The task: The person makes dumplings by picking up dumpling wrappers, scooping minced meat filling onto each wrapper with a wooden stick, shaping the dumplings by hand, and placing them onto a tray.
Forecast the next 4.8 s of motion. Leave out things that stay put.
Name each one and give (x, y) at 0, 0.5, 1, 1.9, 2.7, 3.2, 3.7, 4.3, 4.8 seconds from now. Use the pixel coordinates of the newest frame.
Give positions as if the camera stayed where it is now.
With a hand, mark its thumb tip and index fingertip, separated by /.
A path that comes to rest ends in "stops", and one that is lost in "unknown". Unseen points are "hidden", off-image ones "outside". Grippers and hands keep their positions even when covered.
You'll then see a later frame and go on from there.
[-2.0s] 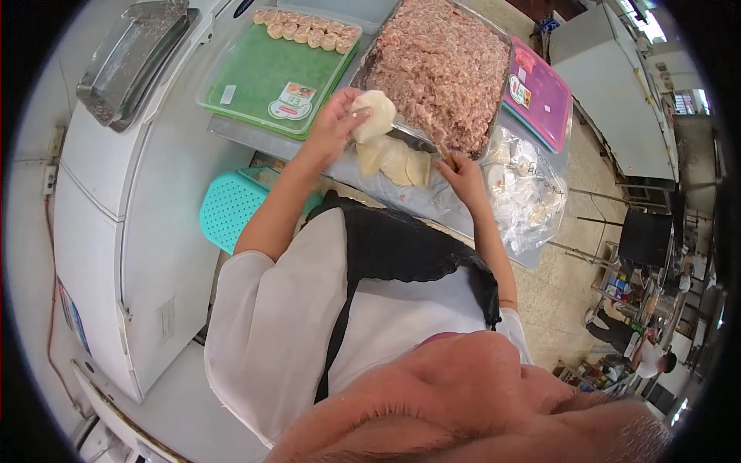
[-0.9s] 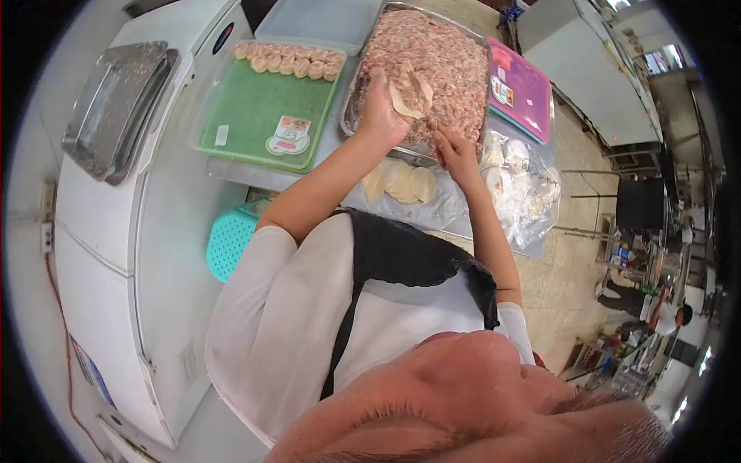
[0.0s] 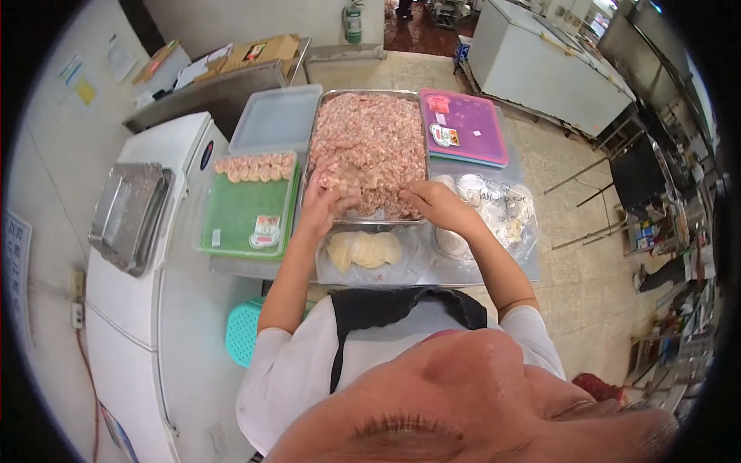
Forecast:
wooden stick: (388, 194) (388, 190) (402, 186) (375, 198) (338, 186) (332, 191) (409, 205) (395, 212) (422, 202)
round dumpling wrapper: (333, 182) (337, 186) (340, 175) (343, 188) (301, 190) (301, 184) (232, 193) (226, 173) (225, 178)
left hand: (344, 187)/(340, 164) (349, 196)/(350, 183) (354, 186)/(354, 151) (358, 201)/(357, 176) (315, 201)/(311, 182) (317, 199)/(314, 172) (239, 199)/(227, 181) (231, 177)/(222, 159) (343, 226)/(347, 215)
right hand: (405, 198)/(405, 194) (404, 198)/(401, 188) (419, 198)/(419, 195) (397, 210)/(393, 205) (358, 193)/(360, 183) (359, 202)/(359, 188) (415, 216)/(414, 213) (397, 220)/(401, 213) (432, 201)/(436, 204)

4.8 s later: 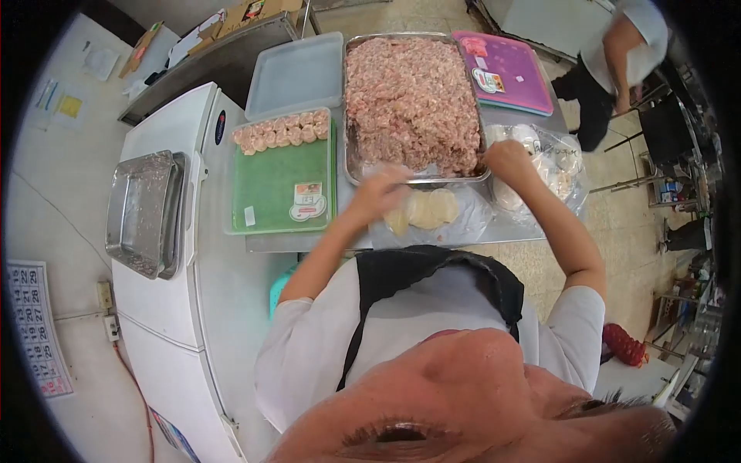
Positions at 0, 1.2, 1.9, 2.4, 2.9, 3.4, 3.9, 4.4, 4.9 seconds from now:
wooden stick: (483, 157) (477, 162) (419, 141) (446, 140) (482, 149) (462, 147) (468, 155) (421, 139) (428, 156)
round dumpling wrapper: (396, 218) (377, 195) (405, 129) (402, 135) (441, 152) (412, 147) (433, 157) (358, 153) (257, 163)
left hand: (406, 192)/(409, 178) (362, 188)/(371, 182) (359, 113)/(391, 102) (357, 111)/(395, 108) (453, 156)/(445, 110) (437, 155)/(423, 149) (451, 169)/(446, 145) (381, 166)/(372, 143) (267, 174)/(259, 162)
right hand: (493, 157)/(498, 160) (489, 166)/(490, 167) (432, 153)/(432, 151) (474, 158)/(471, 143) (507, 161)/(499, 156) (495, 160)/(484, 142) (497, 170)/(488, 160) (446, 155)/(441, 140) (421, 169)/(421, 156)

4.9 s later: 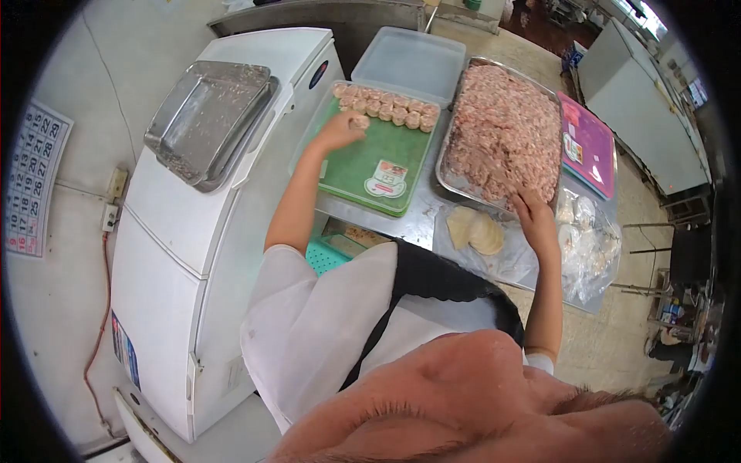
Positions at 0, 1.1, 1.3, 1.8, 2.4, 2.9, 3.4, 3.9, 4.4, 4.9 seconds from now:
wooden stick: (520, 190) (528, 213) (530, 213) (543, 215) (573, 214) (566, 213) stops
round dumpling wrapper: (359, 122) (332, 98) (333, 99) hidden hidden hidden hidden hidden hidden hidden
small stack of dumpling wrappers: (461, 227) (461, 227) (461, 227) (461, 227) (483, 232) (481, 230) (470, 219) (474, 218) (505, 191) (514, 219)
left hand: (365, 136)/(359, 122) (330, 105)/(332, 86) (338, 100)/(334, 80) (484, 214)/(484, 203) (493, 239)/(489, 220) (485, 237)/(485, 222) (464, 223)/(462, 211) (467, 230)/(468, 217) (481, 185)/(495, 180) (472, 243)/(475, 229)
right hand: (517, 198)/(518, 187) (529, 224)/(532, 216) (531, 224)/(535, 213) (554, 222)/(556, 225) (544, 231)/(546, 224) (527, 248)/(524, 243) (513, 258)/(511, 253) (533, 213)/(532, 195) (508, 195)/(508, 179) (520, 210)/(522, 203)

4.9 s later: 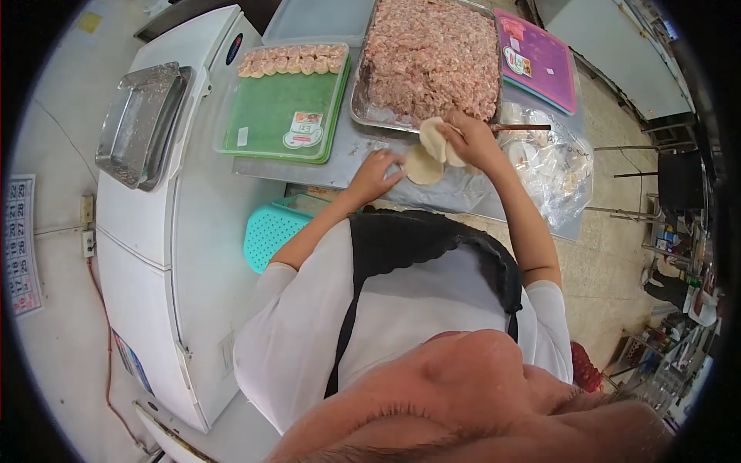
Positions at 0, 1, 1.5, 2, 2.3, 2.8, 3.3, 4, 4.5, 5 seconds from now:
small stack of dumpling wrappers: (439, 140) (449, 174) (452, 174) (428, 162) (408, 169) (415, 166) stops
small stack of dumpling wrappers: (423, 166) (423, 165) (402, 147) (365, 158) (358, 156) (384, 138) (411, 122) (395, 129) (439, 131) (439, 147)
left hand: (403, 176)/(404, 160) (427, 176)/(426, 151) (406, 164)/(401, 145) (368, 164)/(351, 151) (362, 162)/(344, 150) (376, 146)/(364, 123) (374, 76)/(438, 82) (368, 82)/(429, 82) (367, 93)/(425, 105) (395, 152)/(395, 139)
right hand: (441, 128)/(445, 121) (460, 179)/(459, 169) (463, 177)/(463, 170) (438, 166)/(433, 152) (428, 172)/(427, 158) (415, 151)/(412, 137) (418, 118)/(412, 104) (399, 119)/(394, 102) (448, 129)/(444, 105) (444, 154)/(440, 146)

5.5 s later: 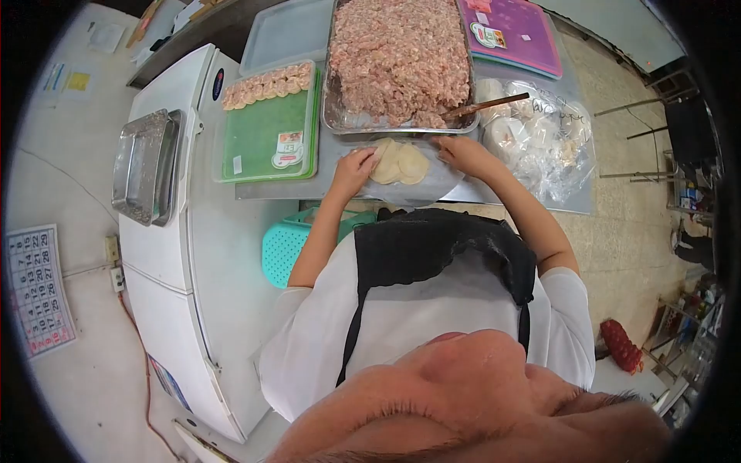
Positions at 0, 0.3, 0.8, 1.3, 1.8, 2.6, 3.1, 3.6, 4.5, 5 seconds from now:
wooden stick: (487, 104) (487, 104) (487, 104) (487, 104) (476, 108) (460, 113) (420, 77) (407, 77) (416, 88) (442, 105)
round dumpling wrapper: hidden hidden hidden (398, 153) (363, 142) (354, 127) (372, 97) (366, 83) (375, 82) (395, 99)
small stack of dumpling wrappers: (446, 150) (447, 153) (456, 154) (448, 153) (411, 166) stops
left hand: (374, 159)/(374, 149) (414, 173)/(414, 159) (418, 163)/(416, 156) (416, 163)/(409, 151) (371, 149)/(373, 133) (338, 118)/(350, 109) (354, 89)/(365, 79) (326, 66)/(357, 53) (344, 55)/(371, 52) (414, 112)/(420, 86)
right hand: (440, 155)/(436, 144) (452, 156)/(453, 150) (468, 136)/(466, 147) (448, 132)/(451, 141) (482, 107)/(486, 96) (448, 122)/(462, 126) (430, 86)/(440, 104) (431, 93)/(429, 77) (452, 98)/(449, 86) (479, 117)/(473, 113)

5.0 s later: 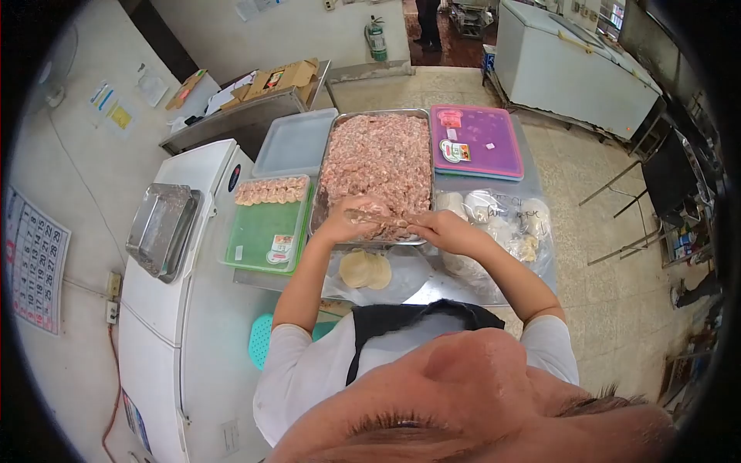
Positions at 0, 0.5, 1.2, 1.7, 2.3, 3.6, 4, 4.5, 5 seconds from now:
wooden stick: (391, 221) (411, 205) (410, 205) (361, 193) (338, 203) (389, 218) (418, 217) (410, 209) (402, 235)
round dumpling wrapper: (358, 216) (359, 208) (355, 200) (316, 195) (315, 200) (292, 204) stops
left hand: (372, 227)/(378, 206) (376, 211)/(371, 202) (370, 211)/(364, 196) (329, 207)/(327, 195) (326, 214)/(329, 199) (298, 209)/(289, 187) (286, 211)/(285, 188) (286, 206)/(287, 190) (350, 269)/(347, 266)
right hand: (413, 229)/(414, 226) (429, 206)/(430, 202) (428, 212)/(426, 204) (381, 205)/(386, 199) (363, 213)/(366, 201) (403, 237)/(403, 243) (425, 214)/(442, 217) (425, 210)/(431, 209) (414, 235)/(418, 234)

